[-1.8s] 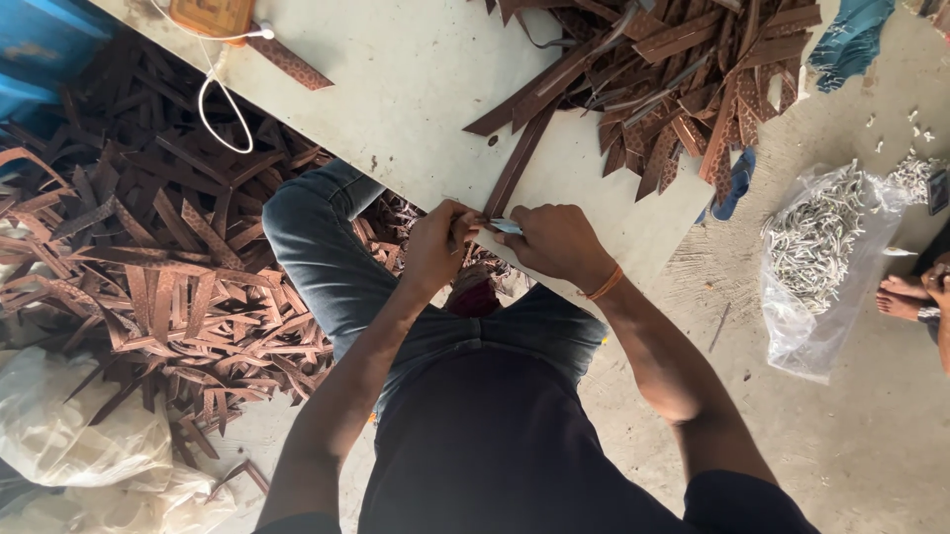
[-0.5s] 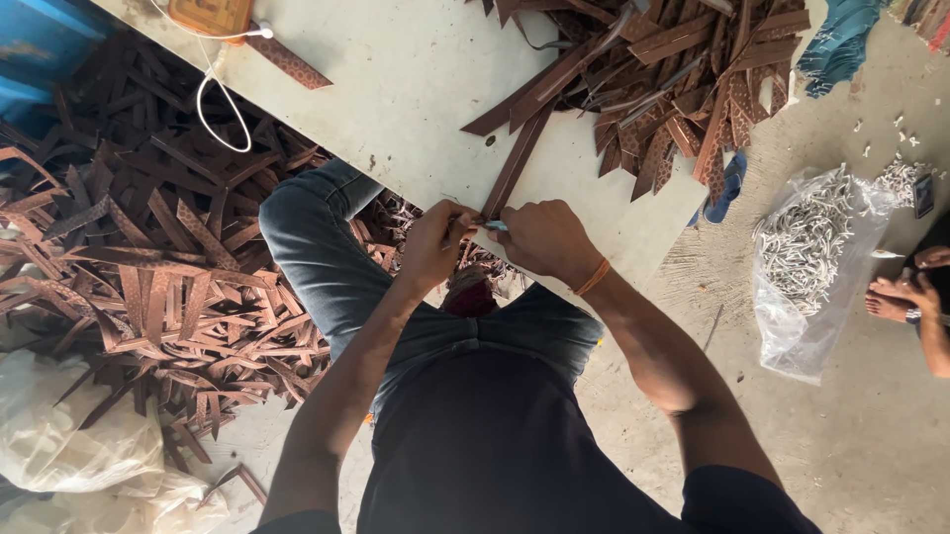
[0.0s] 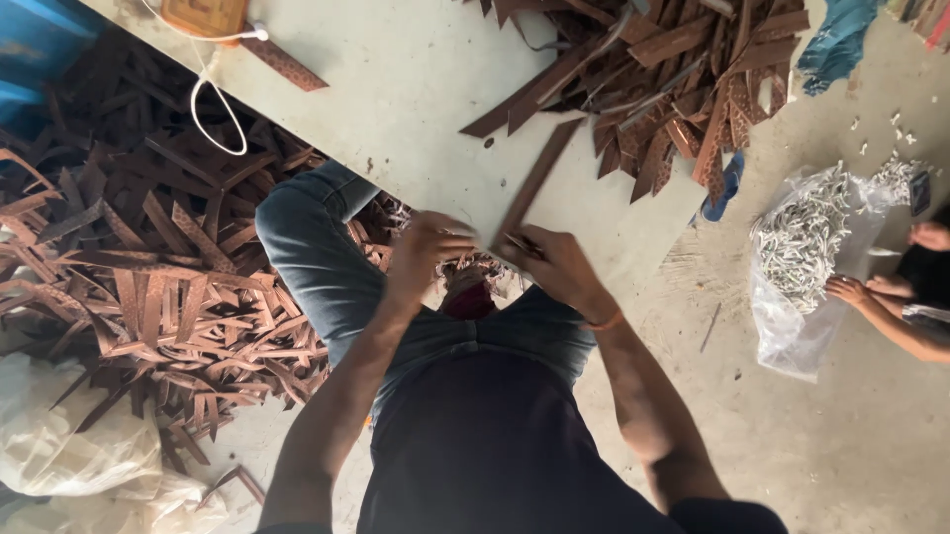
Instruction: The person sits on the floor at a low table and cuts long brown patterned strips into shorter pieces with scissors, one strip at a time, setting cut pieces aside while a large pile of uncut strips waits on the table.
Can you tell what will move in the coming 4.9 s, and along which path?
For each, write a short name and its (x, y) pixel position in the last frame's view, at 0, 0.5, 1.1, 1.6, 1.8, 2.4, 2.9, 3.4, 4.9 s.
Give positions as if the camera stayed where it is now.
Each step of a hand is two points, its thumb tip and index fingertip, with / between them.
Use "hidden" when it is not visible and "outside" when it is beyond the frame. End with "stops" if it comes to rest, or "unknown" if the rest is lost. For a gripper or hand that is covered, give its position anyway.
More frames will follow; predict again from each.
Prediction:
small metal snips: (518, 243) (641, 180) (801, 98) (773, 87) (783, 93) (569, 234) (561, 234) (550, 246) (542, 238)
brown V-shaped patterned strip: (522, 203) (334, 240) (241, 252) stops
brown V-shaped patterned strip: hidden hidden hidden (754, 74) (760, 73) (571, 187) (552, 193) stops
left hand: (434, 222)/(449, 221) (442, 262)/(444, 257) (456, 260)/(450, 261) (457, 260)/(449, 259) (459, 260)/(454, 261) (472, 284)/(469, 279) (522, 236)/(526, 212) (519, 253)/(527, 227) (522, 223)/(519, 224)
right hand: (509, 246)/(515, 246) (380, 333)/(355, 288) (777, 86)/(787, 85) (737, 92)/(772, 55) (757, 100)/(766, 77) (557, 233)/(562, 220) (553, 239)/(564, 224) (523, 244)/(525, 243) (536, 241)/(558, 245)

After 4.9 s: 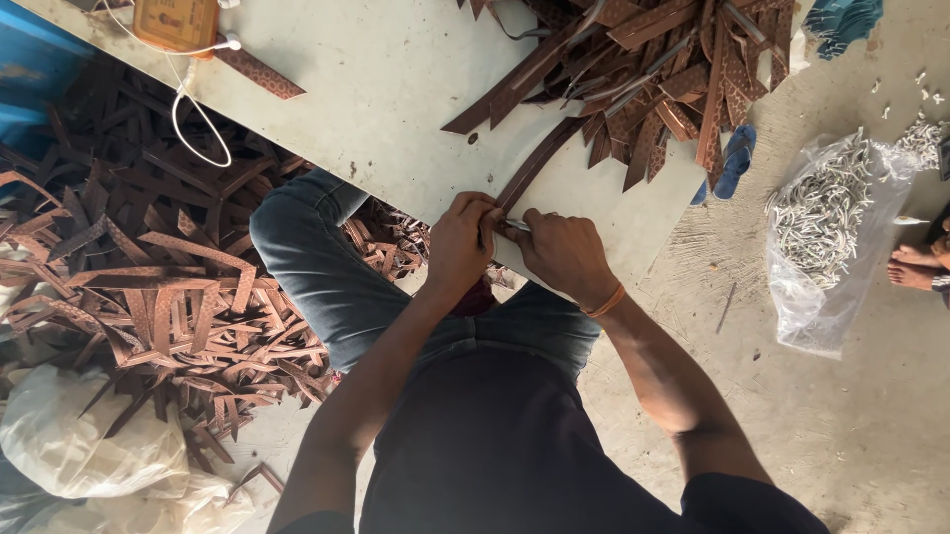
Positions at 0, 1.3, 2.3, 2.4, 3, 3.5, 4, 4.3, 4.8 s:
left hand: (494, 211)/(492, 213) (486, 212)/(488, 209) (490, 220)/(492, 214) (482, 209)/(486, 208) (489, 213)/(485, 213) (480, 207)/(482, 205) (474, 200)/(476, 202) (469, 202)/(474, 205) (493, 226)/(492, 210)
right hand: (510, 230)/(534, 232) (507, 228)/(532, 231) (509, 226)/(527, 227) (513, 226)/(531, 229) (498, 228)/(525, 232) (497, 228)/(524, 229) (495, 226)/(524, 226) (495, 223)/(517, 218) (503, 239)/(511, 219)

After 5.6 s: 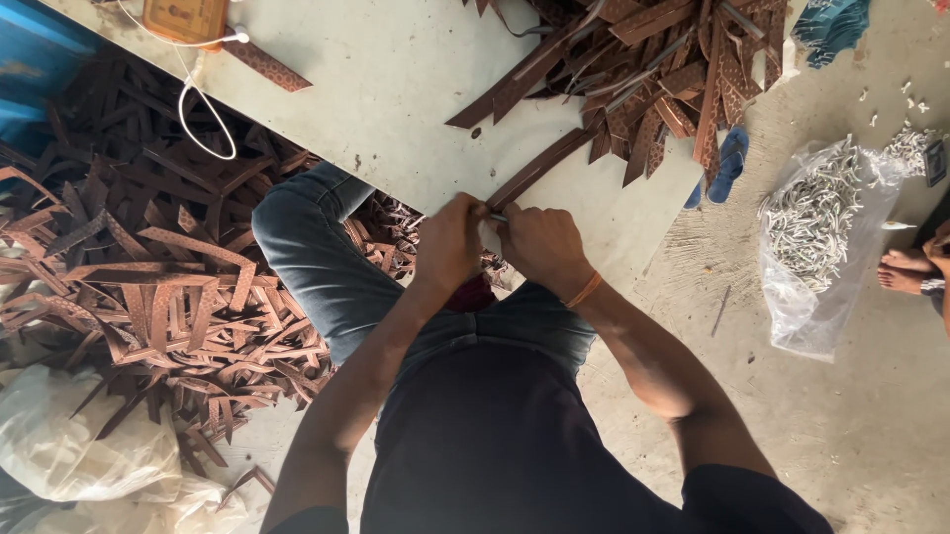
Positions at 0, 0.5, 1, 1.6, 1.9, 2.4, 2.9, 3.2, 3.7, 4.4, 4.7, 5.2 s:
small metal snips: (499, 218) (499, 215) (496, 219) (501, 228) (501, 250) (676, 125) (699, 165) (537, 246) (544, 227) (536, 234) (546, 225) (513, 231)
brown V-shaped patterned strip: (520, 181) (520, 179) (513, 180) (510, 184) (486, 190) (130, 327) hidden hidden hidden hidden hidden hidden
brown V-shaped patterned strip: hidden hidden hidden hidden hidden (682, 98) (691, 95) (508, 192) (498, 178) stops
left hand: (482, 209)/(477, 207) (475, 210)/(475, 209) (466, 206)/(464, 205) (399, 214)/(414, 210) (397, 245)/(407, 245) (445, 243)/(447, 244) (451, 253)/(450, 254) (484, 284)/(478, 281) (500, 231)/(500, 220) (494, 233)/(487, 219) (479, 230)/(484, 217) (480, 217)/(481, 214)
right hand: (495, 223)/(511, 222) (497, 222)/(513, 218) (495, 228)/(513, 223) (489, 241)/(509, 222) (473, 255)/(490, 224) (668, 112)/(675, 116) (667, 158)/(684, 155) (530, 242)/(538, 235) (541, 226)/(538, 214) (517, 237)/(520, 230) (517, 233)/(539, 212) (508, 237)/(526, 234)

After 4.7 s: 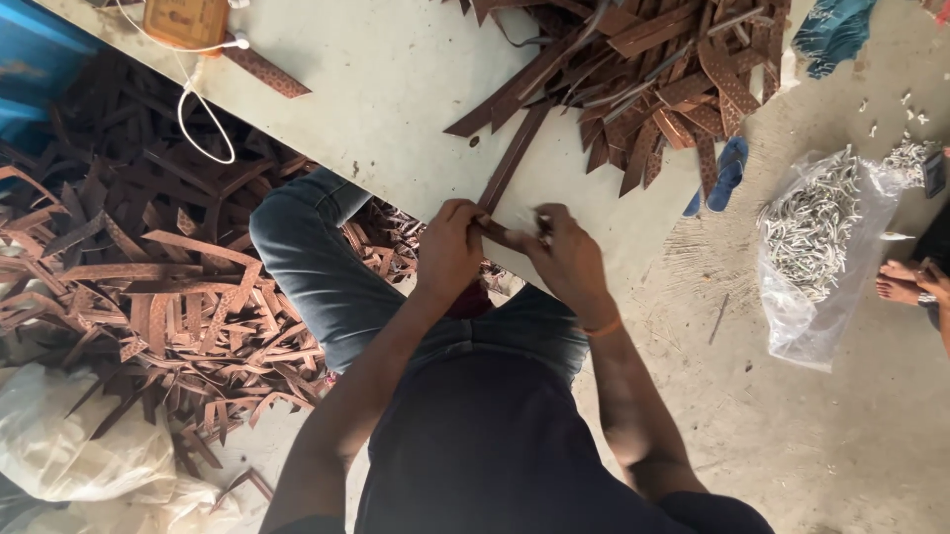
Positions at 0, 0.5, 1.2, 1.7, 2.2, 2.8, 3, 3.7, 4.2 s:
small metal snips: (543, 225) (510, 231) (498, 225) stops
left hand: (476, 229)/(481, 217) (477, 217)/(478, 214) (478, 226)/(483, 211) (473, 213)/(478, 207) (476, 212)/(478, 208) (476, 216)/(478, 209) (477, 218)/(478, 210) (476, 214)/(478, 214) (466, 205)/(472, 213)
right hand: (513, 232)/(537, 212) (505, 237)/(523, 234) (495, 234)/(517, 236) stops

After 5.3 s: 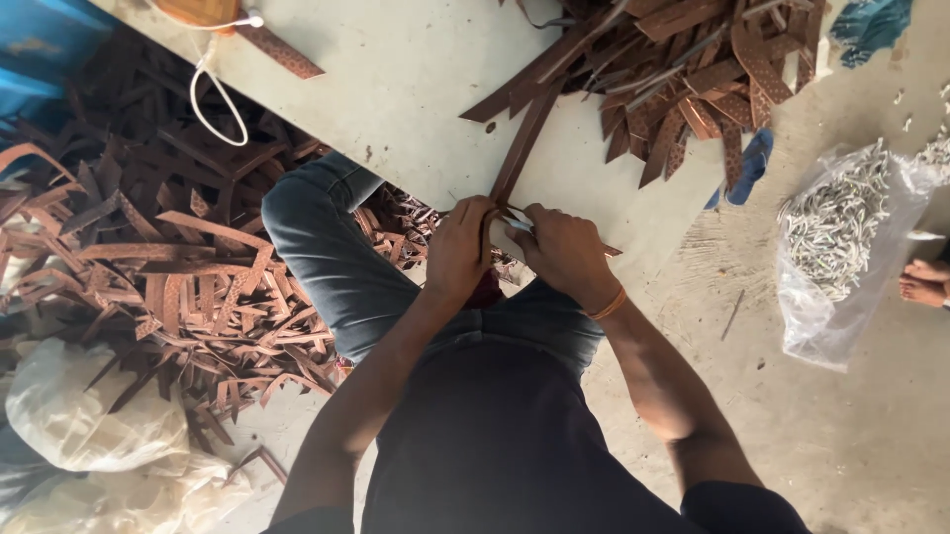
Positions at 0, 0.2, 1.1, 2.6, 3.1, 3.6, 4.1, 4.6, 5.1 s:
left hand: (490, 223)/(491, 205) (494, 218)/(496, 205) (485, 200)/(482, 199) (494, 206)/(489, 205) (483, 195)/(483, 197) (480, 194)/(480, 195) (478, 197)/(478, 194) (464, 196)/(470, 195) (450, 211)/(461, 211)
right hand: (510, 230)/(531, 223) (514, 228)/(533, 226) (507, 225)/(522, 223) (507, 218)/(529, 220) (509, 224)/(527, 222) (509, 223)/(519, 218) (507, 223)/(521, 217) (500, 226)/(518, 211) (499, 230)/(524, 199)

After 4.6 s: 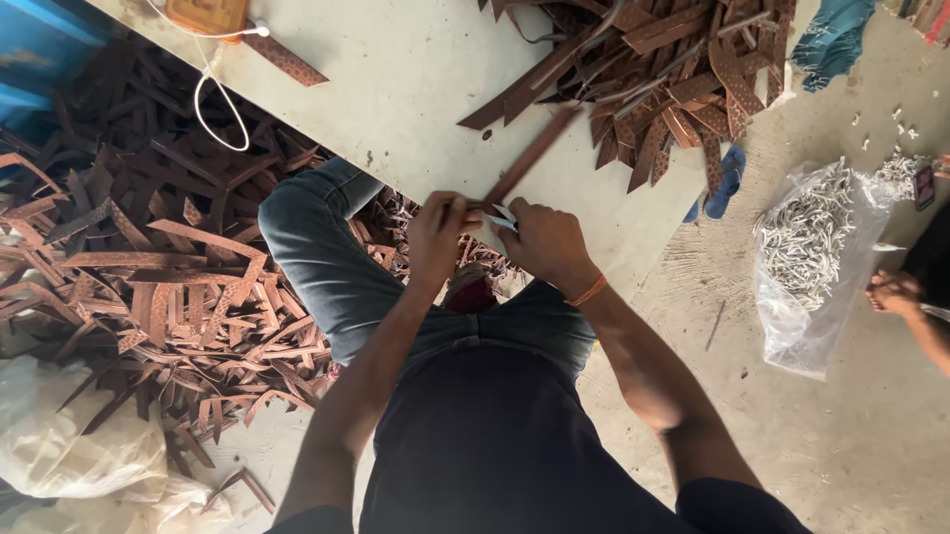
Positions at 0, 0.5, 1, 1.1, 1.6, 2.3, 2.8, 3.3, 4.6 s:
small metal snips: (502, 218) (521, 232) (493, 288) (509, 278) (592, 227) (782, 214) (557, 212) (548, 236) (510, 234)
brown V-shaped patterned strip: (515, 174) (509, 174) (498, 218) (415, 198) (115, 241) stops
brown V-shaped patterned strip: hidden hidden hidden hidden hidden (745, 137) (505, 203) (516, 187) (526, 184)
left hand: (462, 202)/(467, 202) (448, 216)/(458, 217) (405, 266)/(415, 260) (419, 262)/(427, 258) (433, 265)/(430, 259) (429, 272)/(431, 261) (486, 230)/(487, 241) (499, 231)/(497, 211) (493, 209)/(489, 209)
right hand: (497, 231)/(513, 217) (496, 234)/(520, 204) (468, 297)/(477, 268) (387, 324)/(381, 286) (571, 220)/(579, 202) (766, 192)/(771, 170) (527, 212)/(526, 188) (525, 236)/(538, 228) (511, 237)/(529, 240)

